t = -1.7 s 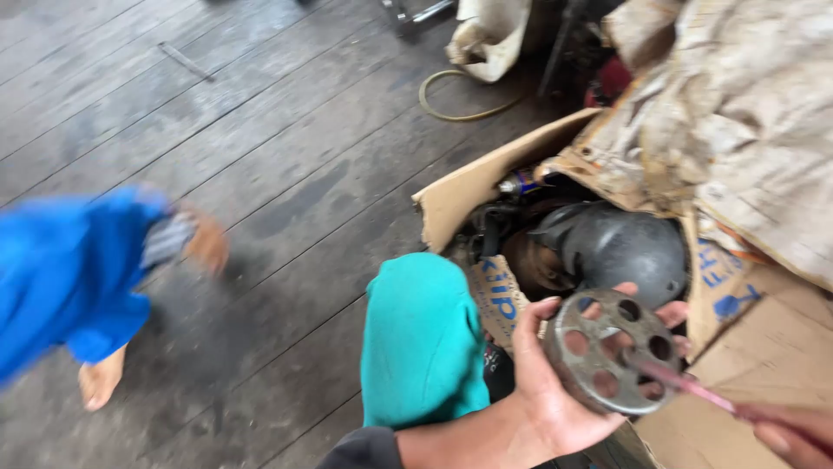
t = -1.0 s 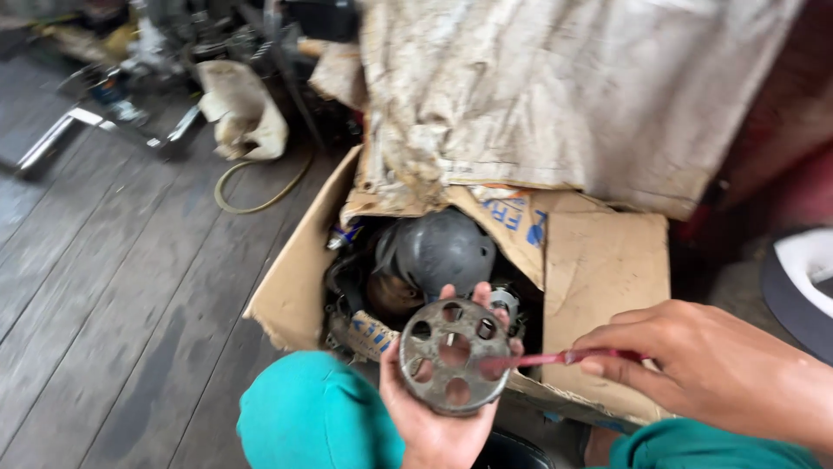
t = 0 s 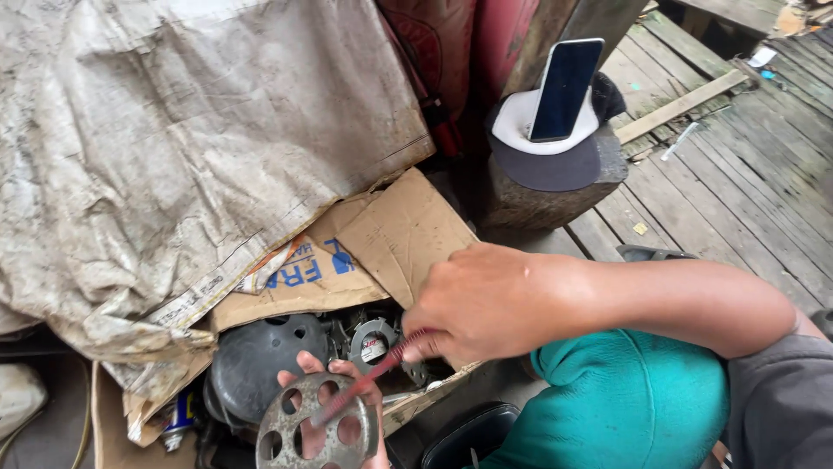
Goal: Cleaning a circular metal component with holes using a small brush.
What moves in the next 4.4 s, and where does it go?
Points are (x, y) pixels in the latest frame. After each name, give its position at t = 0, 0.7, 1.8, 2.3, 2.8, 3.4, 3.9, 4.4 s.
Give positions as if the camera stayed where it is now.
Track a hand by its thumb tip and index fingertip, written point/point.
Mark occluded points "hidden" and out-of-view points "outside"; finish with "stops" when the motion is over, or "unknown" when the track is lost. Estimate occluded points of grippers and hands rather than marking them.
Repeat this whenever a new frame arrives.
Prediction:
round metal clutch bell with holes: (318, 426) (339, 381) (435, 344) (441, 346) (442, 332) (431, 319) (436, 313) (426, 309)
red toothbrush: (374, 374) (426, 350) (525, 344) (536, 326) (537, 322) (551, 325) (564, 316) (520, 310)
left hand: (294, 394)/(285, 379) (315, 354)/(309, 342) (388, 339)/(424, 289) (400, 333)/(430, 289) (434, 326)/(424, 288) (407, 286)/(436, 281) (409, 294)/(418, 279) (393, 308)/(396, 283)
right hand: (405, 358)/(437, 336) (451, 339)/(476, 331) (556, 333)/(588, 334) (569, 319)/(597, 320) (569, 315)/(605, 318) (572, 330)/(589, 330) (581, 320)/(585, 323) (549, 323)/(543, 315)

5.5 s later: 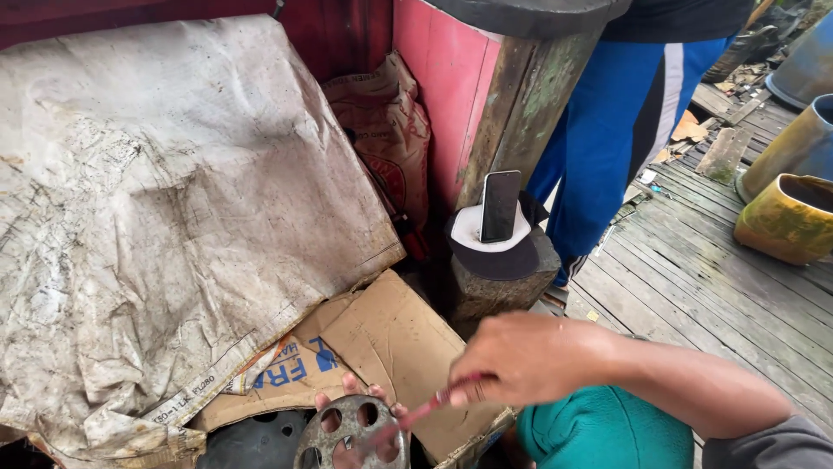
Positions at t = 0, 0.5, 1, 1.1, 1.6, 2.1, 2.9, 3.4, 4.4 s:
round metal clutch bell with holes: (350, 436) (344, 441) (336, 457) (334, 463) (339, 468) (339, 460) (337, 432) (336, 420) (363, 466)
red toothbrush: (429, 406) (424, 380) (416, 403) (414, 407) (419, 396) (412, 395) (414, 412) (428, 424) (464, 389)
left hand: (367, 417)/(356, 395) (313, 424)/(313, 400) unknown
right hand: (451, 403)/(468, 395) (442, 380)/(453, 374) (433, 402)/(443, 396) (434, 404)/(439, 401) (440, 396)/(445, 394) (435, 393)/(431, 389) (434, 404)/(447, 401) (439, 422)/(446, 415) (482, 396)/(478, 390)

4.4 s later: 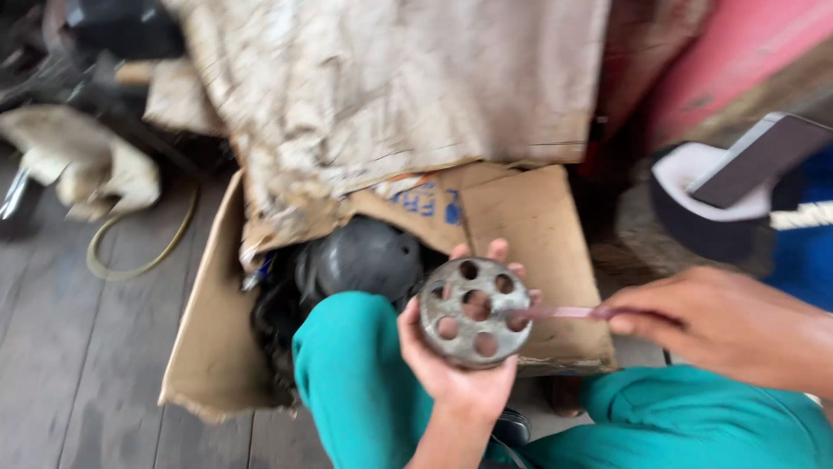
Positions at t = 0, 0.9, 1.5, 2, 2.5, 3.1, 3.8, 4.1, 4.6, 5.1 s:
round metal clutch bell with holes: (474, 311) (440, 313) (445, 312) (444, 316) (450, 323) (463, 322) stops
red toothbrush: (592, 313) (570, 259) (571, 304) (558, 285) (544, 342) (557, 343) (551, 309) (557, 311) (556, 315) (550, 336)
left hand: (415, 302)/(461, 254) (381, 310)/(408, 258) (387, 308)/(418, 259) (384, 310)/(419, 261) (394, 313)/(435, 262) (410, 308)/(450, 264) (406, 303)/(444, 258) (419, 302)/(453, 261) stops
right hand: (613, 330)/(603, 322) (597, 277)/(577, 272) (587, 288)/(567, 287) (586, 299)/(566, 289) (563, 341)/(575, 352) (578, 344)/(611, 358) (571, 326)/(592, 337) (576, 325)/(612, 336) (576, 326)/(617, 338) (575, 340)/(615, 351)

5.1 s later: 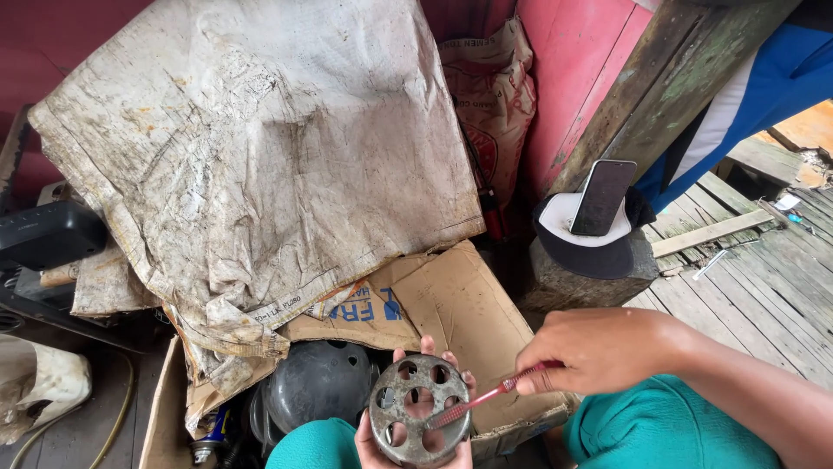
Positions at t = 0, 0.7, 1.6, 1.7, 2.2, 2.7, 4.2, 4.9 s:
red toothbrush: (495, 392) (490, 366) (493, 367) (498, 386) (489, 362) (490, 369) (494, 404) (490, 370)

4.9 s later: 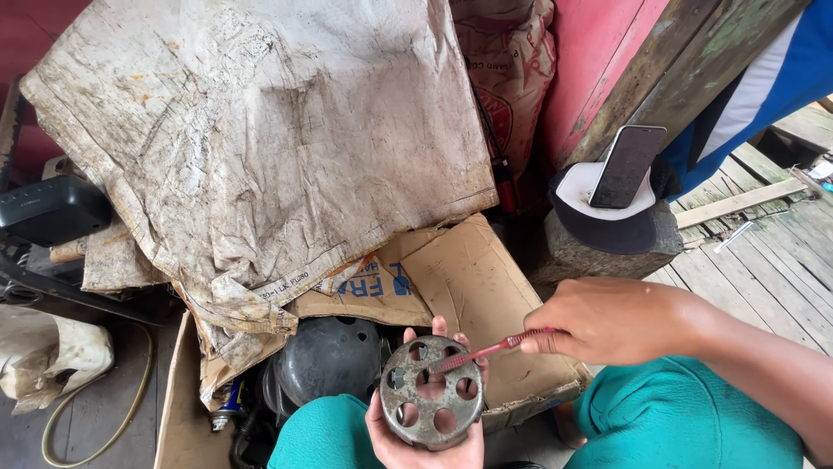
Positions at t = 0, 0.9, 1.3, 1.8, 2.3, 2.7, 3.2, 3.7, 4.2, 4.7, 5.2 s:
red toothbrush: (501, 347) (502, 351) (514, 372) (511, 368) (504, 347) (507, 367) (503, 362) (498, 350) (502, 370) (506, 378) (505, 356)
right hand: (521, 359)/(564, 356) (521, 361)/(563, 358) (530, 368)/(571, 373) (529, 372)/(570, 370) (526, 357)/(568, 357) (529, 369)/(559, 368) (526, 369)/(554, 367) (521, 355)/(545, 355) (523, 369)/(556, 364) (529, 371)/(563, 376) (533, 369)/(563, 370)

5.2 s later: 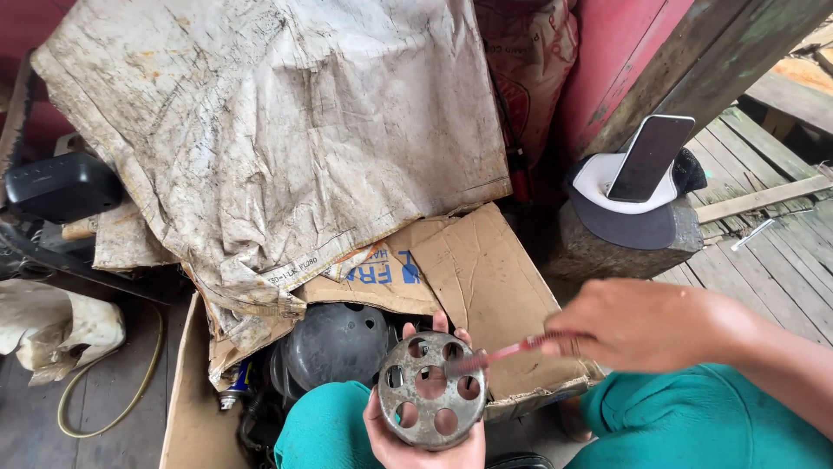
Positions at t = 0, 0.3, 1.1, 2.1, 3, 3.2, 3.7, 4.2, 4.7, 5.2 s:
round metal clutch bell with holes: (432, 390) (435, 388) (439, 376) (392, 368) (395, 369) (395, 369) (401, 369) (403, 371) (409, 370) (411, 372)
red toothbrush: (515, 348) (524, 347) (519, 320) (493, 341) (497, 310) (503, 336) (510, 365) (511, 354) (511, 344) (502, 316)
left hand: (377, 388)/(405, 328) (380, 387)/(409, 327) (378, 381)/(412, 319) (332, 384)/(357, 316) (335, 387)/(360, 318) (338, 384)/(362, 316) (342, 384)/(367, 315) (344, 385)/(369, 316) (349, 384)/(374, 317) (350, 386)/(376, 317)
right hand: (544, 362)/(574, 364) (549, 358)/(585, 362) (544, 339)/(564, 343) (514, 346)/(544, 345) (524, 331)/(552, 334) (523, 340)/(551, 343) (529, 360)/(560, 360) (536, 354)/(565, 353) (537, 353)/(567, 351) (531, 333)/(553, 340)

